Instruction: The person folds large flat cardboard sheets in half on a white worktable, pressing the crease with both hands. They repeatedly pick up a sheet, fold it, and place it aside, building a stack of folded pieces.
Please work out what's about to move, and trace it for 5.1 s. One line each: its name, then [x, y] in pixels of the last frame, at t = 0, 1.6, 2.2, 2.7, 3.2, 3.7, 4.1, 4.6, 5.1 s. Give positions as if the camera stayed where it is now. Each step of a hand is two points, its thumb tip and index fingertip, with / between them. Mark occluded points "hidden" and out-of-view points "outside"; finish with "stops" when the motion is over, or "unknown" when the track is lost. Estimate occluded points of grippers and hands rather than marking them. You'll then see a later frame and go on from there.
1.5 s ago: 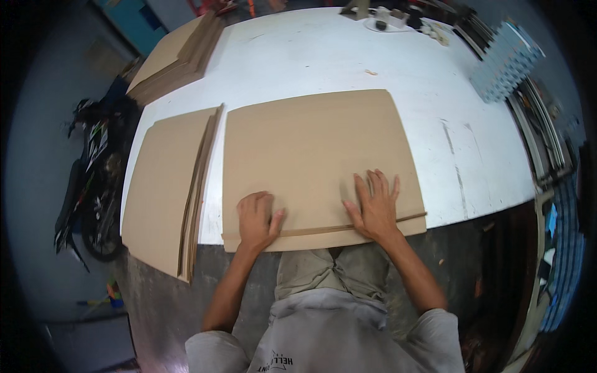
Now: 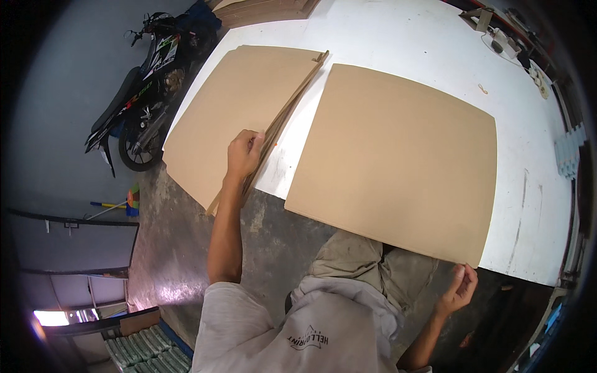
brown cardboard sheet: [238, 117] [241, 119] [257, 120] stops
brown cardboard sheet: [399, 157] [399, 157] [399, 157] [404, 172] [405, 170] [404, 168] [404, 169] [399, 168] [394, 173]
left hand: [261, 137]/[258, 140] [266, 140]/[263, 142] [371, 243]/[378, 226] [292, 212]/[281, 182] [298, 206]/[284, 182] [305, 205]/[291, 182] [313, 206]/[307, 184] [368, 234]/[374, 230] [369, 233]/[376, 224]
right hand: [459, 271]/[463, 265] [424, 259]/[427, 255] [413, 255]/[421, 243] [468, 272]/[484, 260] [467, 270]/[475, 269] [452, 262]/[459, 267] [410, 252]/[418, 239] [410, 249]/[412, 242] [414, 252]/[415, 244]

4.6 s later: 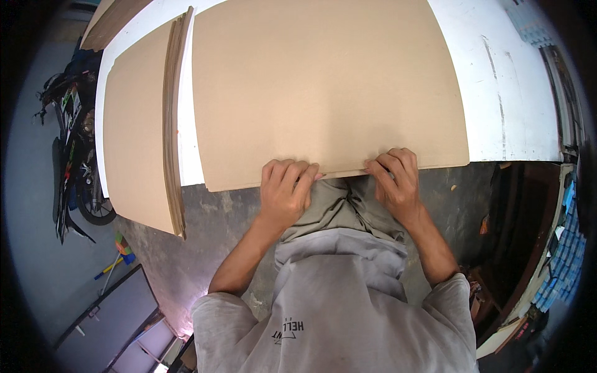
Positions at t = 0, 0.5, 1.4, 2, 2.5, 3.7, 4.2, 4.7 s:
brown cardboard sheet: [322, 82] [318, 91] [319, 102] [320, 98] stops
left hand: [315, 174]/[317, 167] [314, 173]/[315, 159] [300, 199]/[292, 180] [283, 191]/[277, 179] [283, 188]/[273, 174] [307, 180]/[304, 177] [310, 159]/[301, 139] [306, 142]/[288, 105]
right hand: [374, 170]/[371, 162] [380, 172]/[375, 163] [378, 184]/[374, 173] [376, 184]/[377, 171] [377, 180]/[383, 168] [385, 176]/[380, 169] [377, 154]/[379, 149] [377, 154]/[379, 139]

